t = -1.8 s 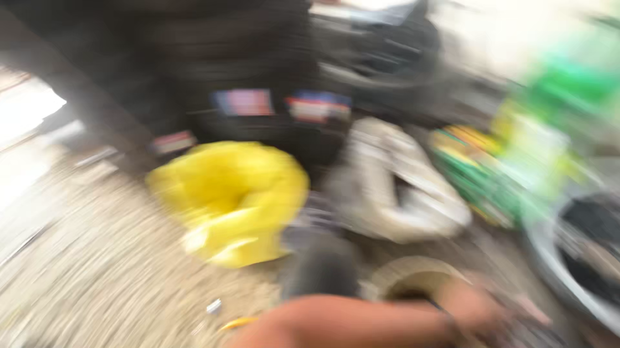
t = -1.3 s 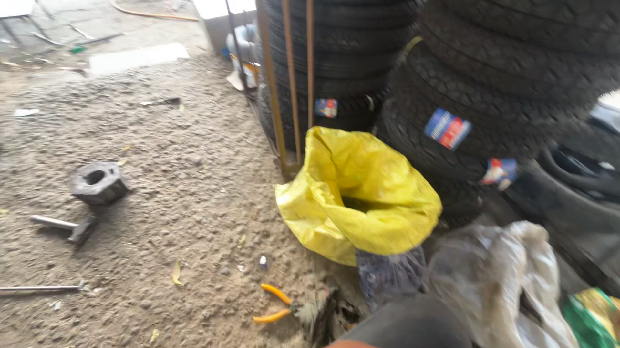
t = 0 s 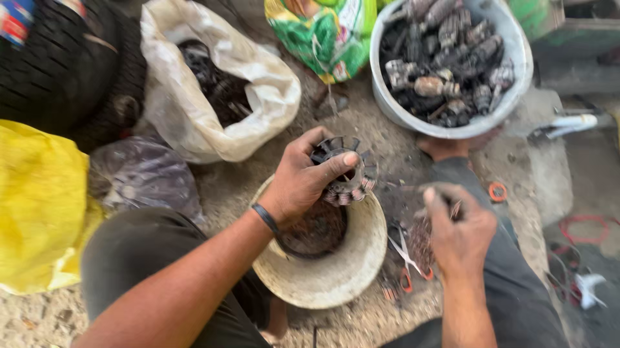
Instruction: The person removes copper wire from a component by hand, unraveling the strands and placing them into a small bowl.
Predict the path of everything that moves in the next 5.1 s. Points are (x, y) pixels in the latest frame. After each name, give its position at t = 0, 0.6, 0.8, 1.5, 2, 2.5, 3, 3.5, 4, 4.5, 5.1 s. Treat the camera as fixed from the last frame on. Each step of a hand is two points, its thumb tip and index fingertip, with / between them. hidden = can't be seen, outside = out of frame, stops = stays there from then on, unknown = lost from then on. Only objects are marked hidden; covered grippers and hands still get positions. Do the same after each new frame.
toothed metal stator core: (344, 170) (312, 153) (325, 151) (333, 163) (326, 159) (322, 152) (307, 123) (341, 168) (350, 180) (346, 163) (317, 144)
tangled copper wire bundle: (426, 238) (433, 246) (445, 231) (434, 214) (399, 219) (406, 233) (434, 231) (403, 213) (400, 222) (400, 234) (416, 246)
left hand: (348, 160)/(341, 159) (330, 129)/(304, 109) (338, 136)/(323, 136) (346, 150)/(333, 149) (343, 140)/(325, 145) (332, 132)/(319, 138) (315, 101)/(304, 107) (356, 161)/(338, 157) (361, 171)/(349, 163) (357, 163)/(339, 158) (332, 129)/(317, 130)
right hand: (430, 192)/(428, 190) (433, 218)/(429, 213) (453, 198)/(451, 192) (404, 198)/(450, 166) (379, 201)/(381, 198) (396, 206)/(399, 209) (430, 197)/(433, 201) (382, 195)/(416, 151) (372, 211)/(402, 154) (392, 198)/(393, 202) (412, 209)/(415, 216)

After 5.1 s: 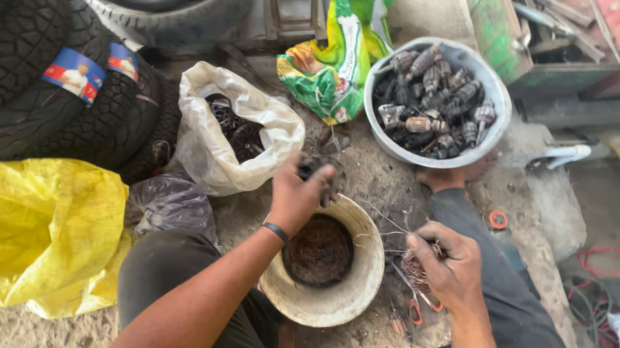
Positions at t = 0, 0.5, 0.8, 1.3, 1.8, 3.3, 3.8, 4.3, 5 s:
toothed metal stator core: (322, 178) (321, 178) (354, 205) (352, 203) (358, 203) (361, 201) (339, 195) (335, 173) (304, 164)
tangled copper wire bundle: (420, 268) (437, 257) (440, 236) (406, 242) (406, 242) (401, 241) (406, 244) (407, 236) (454, 222)
left hand: (333, 165)/(321, 166) (332, 168)/(320, 167) (369, 198)/(353, 189) (357, 188)/(348, 191) (367, 192)/(353, 191) (361, 185)/(357, 189) (349, 175)/(337, 178) (336, 159)/(333, 163) (311, 146)/(301, 150)
right hand: (412, 232)/(417, 239) (440, 219)/(440, 222) (478, 217)/(487, 214) (376, 233)/(384, 209) (390, 228)/(389, 226) (395, 227)/(385, 215) (405, 229)/(399, 226) (417, 228)/(411, 219) (446, 213)/(441, 208)

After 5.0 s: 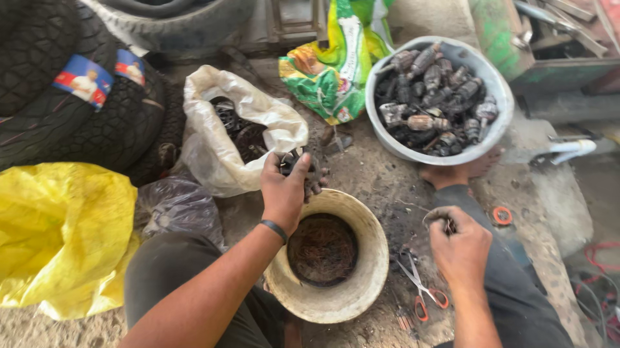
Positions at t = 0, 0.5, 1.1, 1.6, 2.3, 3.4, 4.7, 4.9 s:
toothed metal stator core: (301, 172) (348, 219) (349, 208) (356, 211) (326, 189) (348, 207) (345, 193) (344, 193)
tangled copper wire bundle: (448, 228) (451, 240) (404, 266) (405, 253) (413, 252) (451, 246) (406, 269) (403, 266)
left hand: (308, 155)/(299, 158) (359, 213)/(345, 206) (356, 198)/(345, 193) (367, 211)/(351, 199) (336, 179)/(325, 182) (356, 203)/(338, 196) (350, 187)/(342, 186) (357, 193)/(344, 186)
right hand: (440, 220)/(435, 215) (492, 219)/(506, 214) (388, 239)/(385, 214) (384, 240)/(383, 227) (409, 243)/(399, 237) (497, 214)/(511, 229) (399, 234)/(395, 231) (404, 232)/(398, 229)

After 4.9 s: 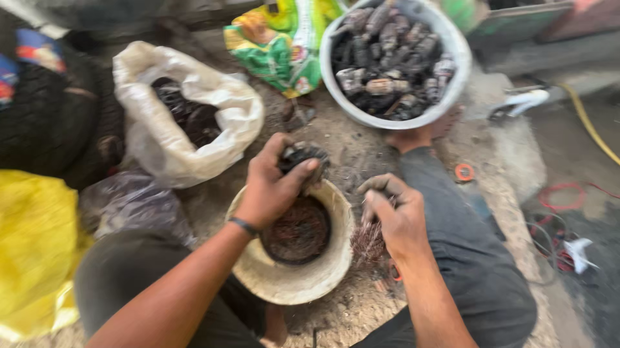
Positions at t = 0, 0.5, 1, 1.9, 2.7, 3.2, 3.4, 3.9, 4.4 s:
toothed metal stator core: (305, 165) (307, 171) (304, 177) (311, 188) (318, 176) (304, 175) (310, 178) (315, 180) (315, 177)
tangled copper wire bundle: (370, 235) (384, 250) (393, 244) (381, 209) (372, 191) (363, 175) stops
left hand: (318, 164)/(304, 158) (318, 161)/(303, 155) (313, 174)/(298, 166) (320, 179)/(307, 178) (325, 176)/(310, 167) (312, 159)/(307, 160) (319, 166)/(309, 162) (323, 168)/(314, 166) (322, 163)/(311, 160)
right hand: (372, 199)/(366, 197) (395, 206)/(389, 200) (410, 201)/(397, 199) (390, 174)/(393, 192) (348, 195)/(346, 186) (357, 200)/(347, 192) (375, 191)/(367, 185) (387, 193)/(383, 176) (363, 186)/(362, 181)

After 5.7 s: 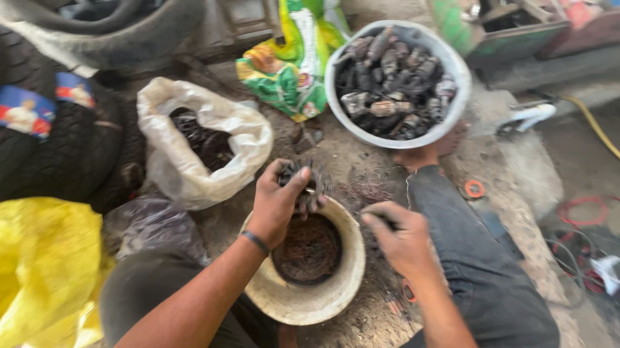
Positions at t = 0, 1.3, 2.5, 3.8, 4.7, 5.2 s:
toothed metal stator core: (304, 186) (290, 185) (307, 191) (313, 195) (321, 199) (314, 204)
left hand: (311, 176)/(304, 177) (297, 172)/(290, 176) (316, 180)/(305, 180) (320, 190)/(306, 188) (330, 197)/(314, 188) (316, 188)/(313, 192)
right hand: (367, 214)/(366, 209) (368, 217)/(365, 212) (359, 213)/(357, 209) (349, 215)/(345, 211) (369, 202)/(375, 187) (342, 221)/(343, 196)

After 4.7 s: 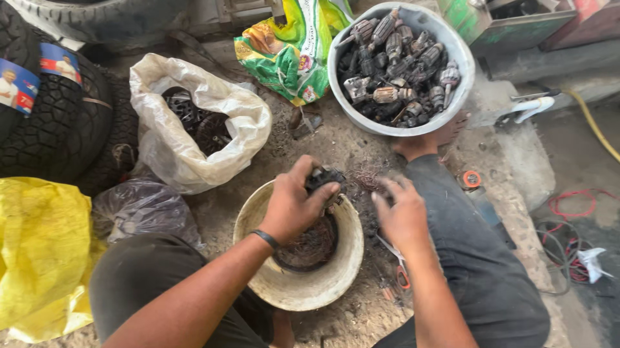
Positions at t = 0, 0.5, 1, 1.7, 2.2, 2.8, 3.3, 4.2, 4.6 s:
toothed metal stator core: (325, 186) (318, 191) (305, 182) (315, 177) (318, 191) (321, 190) (313, 185) (324, 189) (318, 188)
left hand: (336, 184)/(319, 174) (321, 174)/(318, 178) (312, 170)/(302, 171) (321, 171)/(305, 169) (327, 182)/(313, 177) (327, 181)/(317, 178) (320, 175)/(305, 173) (335, 184)/(319, 177) (321, 176)/(311, 179)
right hand: (374, 190)/(381, 175) (347, 209)/(349, 184) (348, 204)/(348, 205) (360, 199)/(364, 178) (348, 202)/(348, 197) (360, 201)/(361, 192) (354, 204)/(353, 200) (374, 192)/(378, 183) (339, 212)/(341, 194)

